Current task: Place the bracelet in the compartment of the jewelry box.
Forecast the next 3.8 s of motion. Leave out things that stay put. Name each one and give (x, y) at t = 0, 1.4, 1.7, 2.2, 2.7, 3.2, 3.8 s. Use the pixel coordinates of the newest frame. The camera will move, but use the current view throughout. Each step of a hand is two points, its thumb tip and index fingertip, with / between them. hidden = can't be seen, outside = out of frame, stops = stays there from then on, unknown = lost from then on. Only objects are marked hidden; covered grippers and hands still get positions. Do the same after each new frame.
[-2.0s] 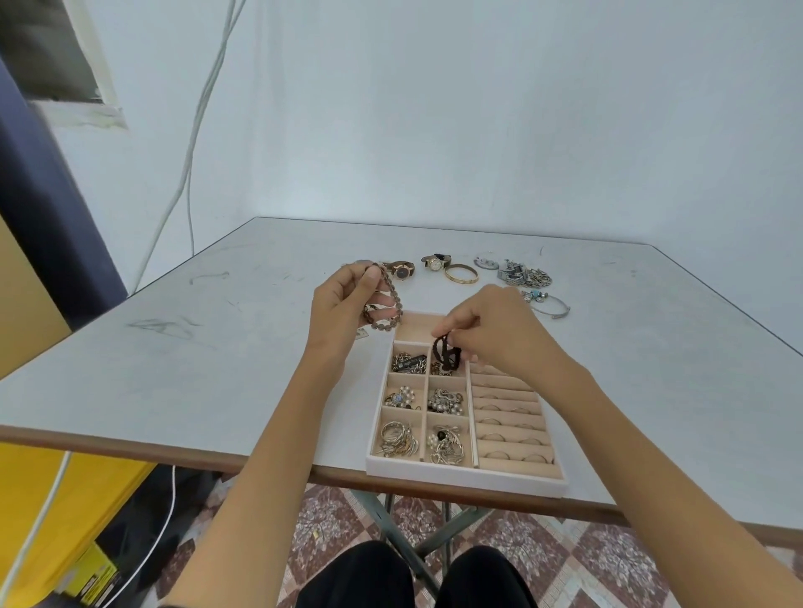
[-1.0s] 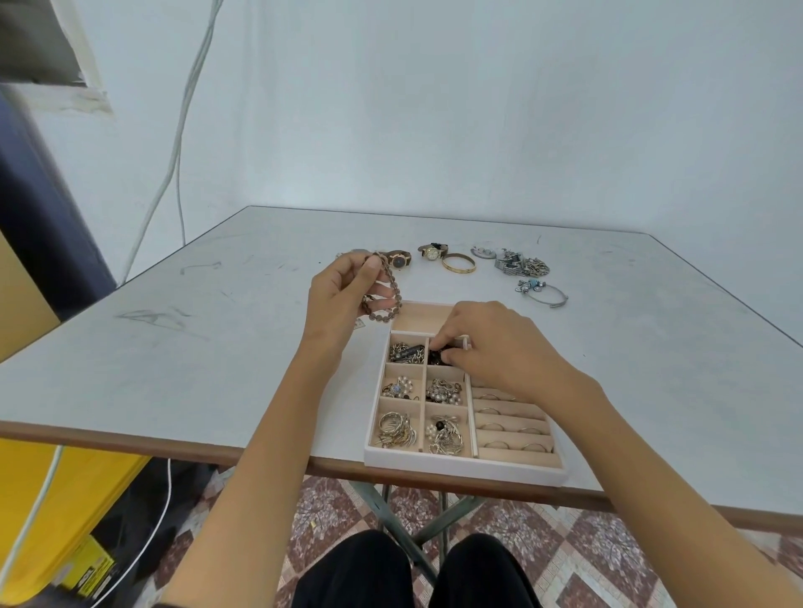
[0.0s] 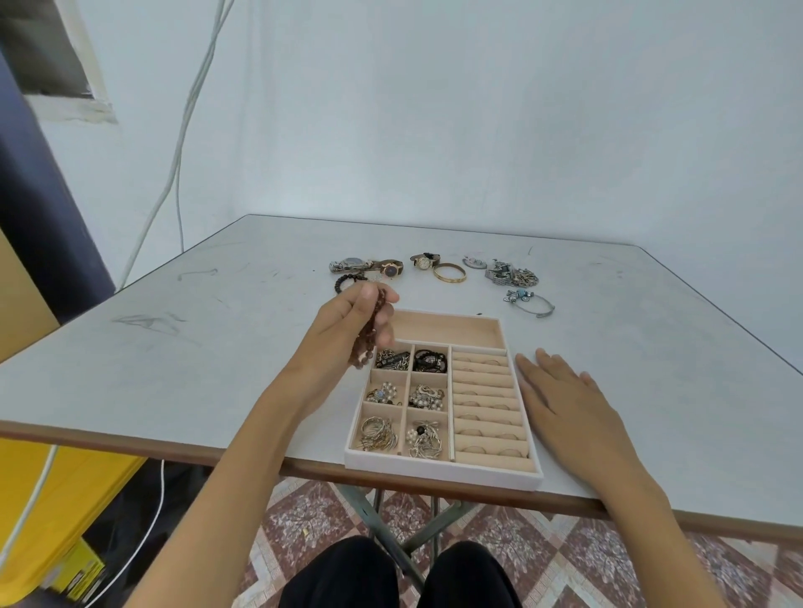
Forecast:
brown beaded bracelet: (370, 328) (390, 382) (397, 389) (395, 388) stops
left hand: (377, 286)/(399, 303) (385, 348)/(389, 352) (402, 359)/(398, 368) (406, 361)/(422, 370) (409, 367)/(409, 375) (388, 366)/(404, 366) (394, 382)/(395, 380)

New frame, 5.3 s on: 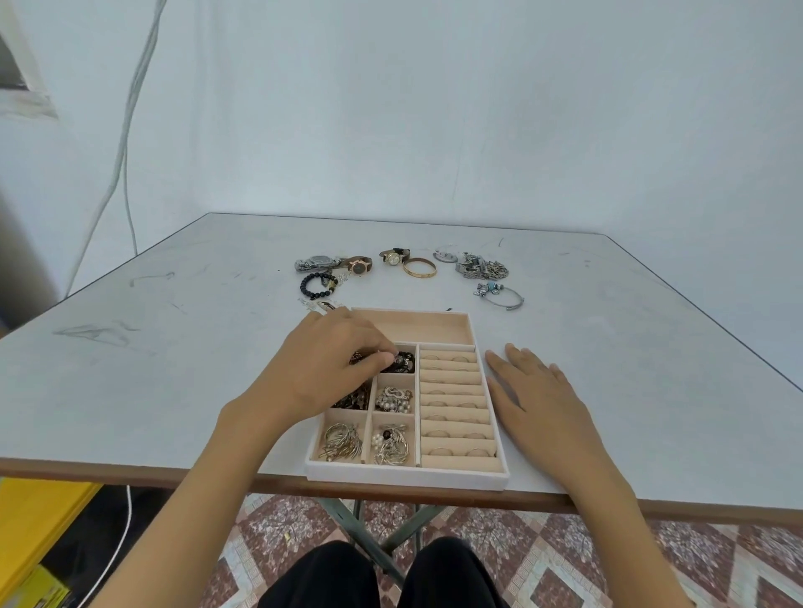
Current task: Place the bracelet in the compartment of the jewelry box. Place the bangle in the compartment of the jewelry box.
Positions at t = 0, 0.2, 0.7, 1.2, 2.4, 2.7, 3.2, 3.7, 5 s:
chunky silver chain bracelet: (492, 270) (492, 270) (492, 270) (492, 270) (501, 264) (510, 218) (527, 160) (473, 215) (438, 299)
thin bracelet with white flower: (445, 256) (445, 256) (445, 256) (445, 256) (443, 236) (443, 231) (430, 163) (393, 202) (360, 206)
left hand: (392, 349)/(400, 354) (391, 345)/(395, 354) (357, 286)/(364, 294) (390, 289)/(398, 292) (439, 249)/(436, 250) (448, 223)/(443, 232) (435, 137)/(438, 153) (396, 192)/(401, 192) (362, 189)/(365, 193)
right hand: (488, 373)/(486, 342) (490, 372)/(486, 341) (496, 343)/(488, 351) (492, 307)/(496, 316) (491, 251)/(501, 264) (519, 188)/(512, 194) (546, 103)/(549, 122) (479, 157)/(482, 173) (411, 293)/(410, 283)

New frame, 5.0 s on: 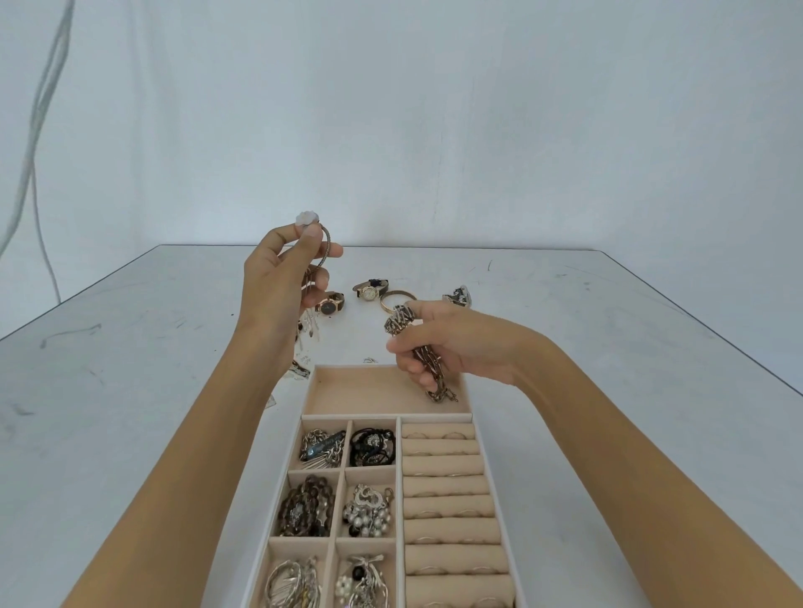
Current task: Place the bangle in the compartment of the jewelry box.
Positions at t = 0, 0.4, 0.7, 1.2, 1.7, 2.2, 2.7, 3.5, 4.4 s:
chunky silver chain bracelet: (422, 351) (422, 365) (422, 384) (428, 393) (426, 396) (414, 398) (421, 396) (434, 394) (430, 396)
left hand: (317, 222)/(322, 225) (316, 222)/(321, 225) (317, 221)/(320, 228) (319, 226)/(324, 234) (320, 226)/(323, 233) (325, 232)/(328, 236) (326, 233)/(327, 236) stops
right hand: (387, 349)/(386, 330) (408, 369)/(407, 351) (424, 377)/(422, 348) (449, 373)/(430, 367) (444, 382)/(428, 371) (434, 405)/(415, 387) (379, 394)/(365, 385) (459, 364)/(438, 369) (460, 388)/(393, 392)

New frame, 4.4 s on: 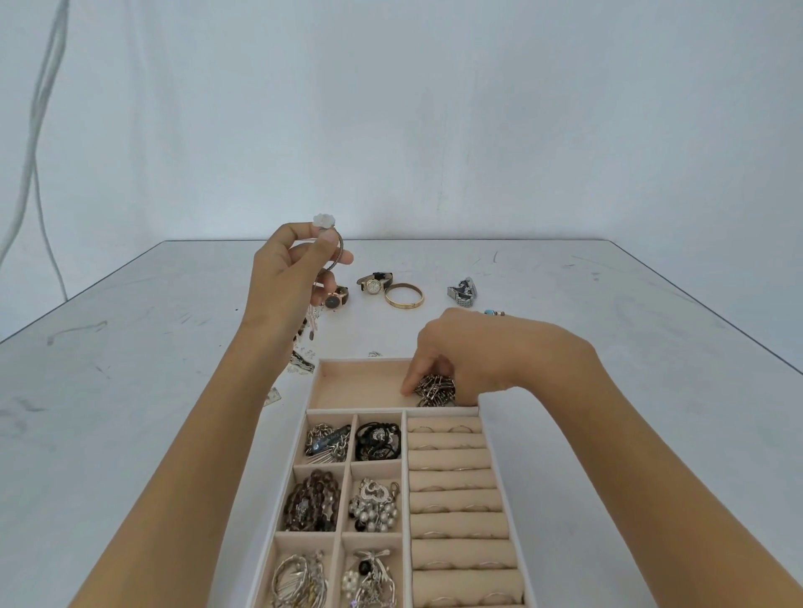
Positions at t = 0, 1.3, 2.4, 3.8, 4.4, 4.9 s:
thin bracelet with white flower: (327, 246) (330, 243) (335, 240) (430, 317) (426, 355) (432, 376)
left hand: (331, 230)/(331, 233) (331, 229)/(333, 232) (338, 227)/(337, 228) (434, 310)/(432, 302) (411, 362)/(414, 346) (414, 380)/(434, 360)
right hand: (466, 381)/(398, 386) (425, 387)/(392, 371) (426, 318)/(428, 322) (507, 410)/(497, 369) stops

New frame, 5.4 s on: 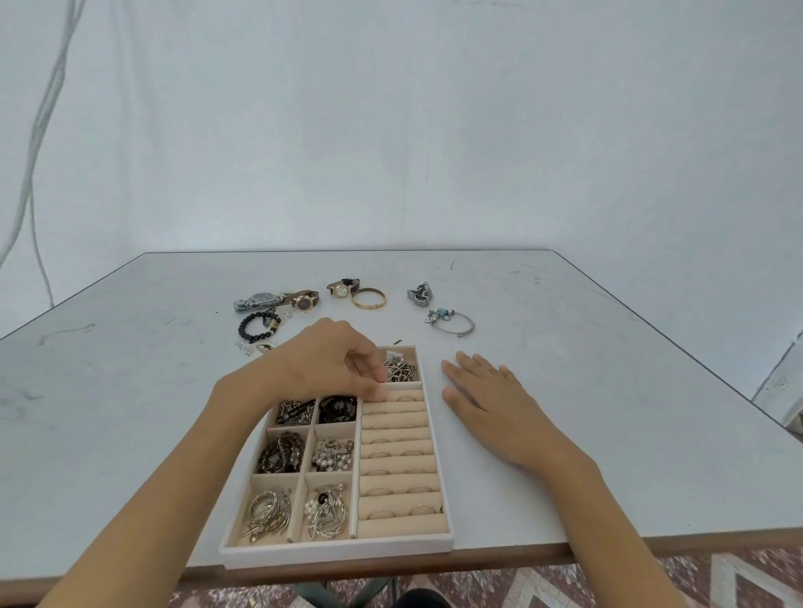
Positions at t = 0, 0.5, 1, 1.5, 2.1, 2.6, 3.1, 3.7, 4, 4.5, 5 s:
silver bangle with turquoise charms: (450, 322) (450, 322) (450, 322) (450, 322) (450, 322) (434, 315) (435, 317) (382, 332) (379, 358) stops
gold bangle: (368, 298) (368, 298) (368, 298) (368, 298) (368, 298) (368, 301) (362, 311) (322, 300) (311, 306) (313, 311) (316, 313)
left hand: (387, 394)/(387, 380) (389, 371)/(385, 372) (409, 364)/(407, 353) (384, 350)/(387, 349) (340, 312)/(346, 309) (366, 307)/(364, 305) (377, 316)/(359, 312) (341, 306)/(319, 304) (330, 311)/(309, 308) (334, 316)/(313, 312) (336, 322)/(317, 315)
right hand: (448, 386)/(442, 357) (448, 386)/(442, 356) (447, 386)/(442, 356) (447, 386)/(441, 354) (419, 314)/(454, 286) (424, 328)/(446, 320) (422, 325)/(439, 312) (373, 345)/(369, 325) (369, 381)/(354, 347) (375, 376)/(362, 347) (388, 377)/(372, 353)

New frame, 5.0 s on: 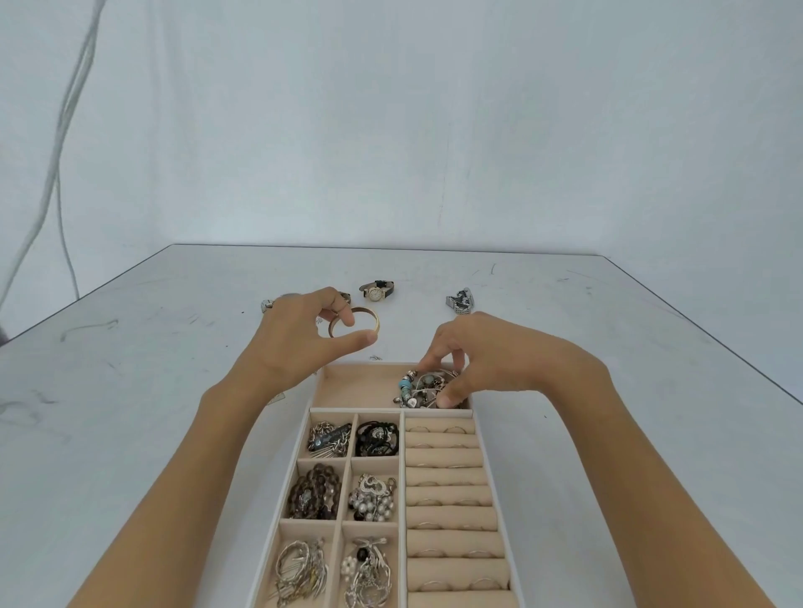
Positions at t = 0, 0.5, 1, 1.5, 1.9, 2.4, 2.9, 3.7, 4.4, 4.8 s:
gold bangle: (354, 325) (357, 329) (423, 363) (439, 382) (438, 386) stops
left hand: (375, 334)/(354, 325) (377, 339)/(356, 330) (439, 382)/(424, 358) (451, 405)/(448, 372) (435, 397)/(458, 364) (412, 389)/(438, 358) (417, 399)/(444, 376) (428, 398)/(445, 366) (421, 388)/(446, 361) (427, 384)/(448, 363)
right hand: (431, 401)/(412, 370) (441, 401)/(410, 365) (467, 360)/(449, 340) (469, 382)/(449, 358) (484, 379)/(465, 360) (476, 367)/(474, 339) stops

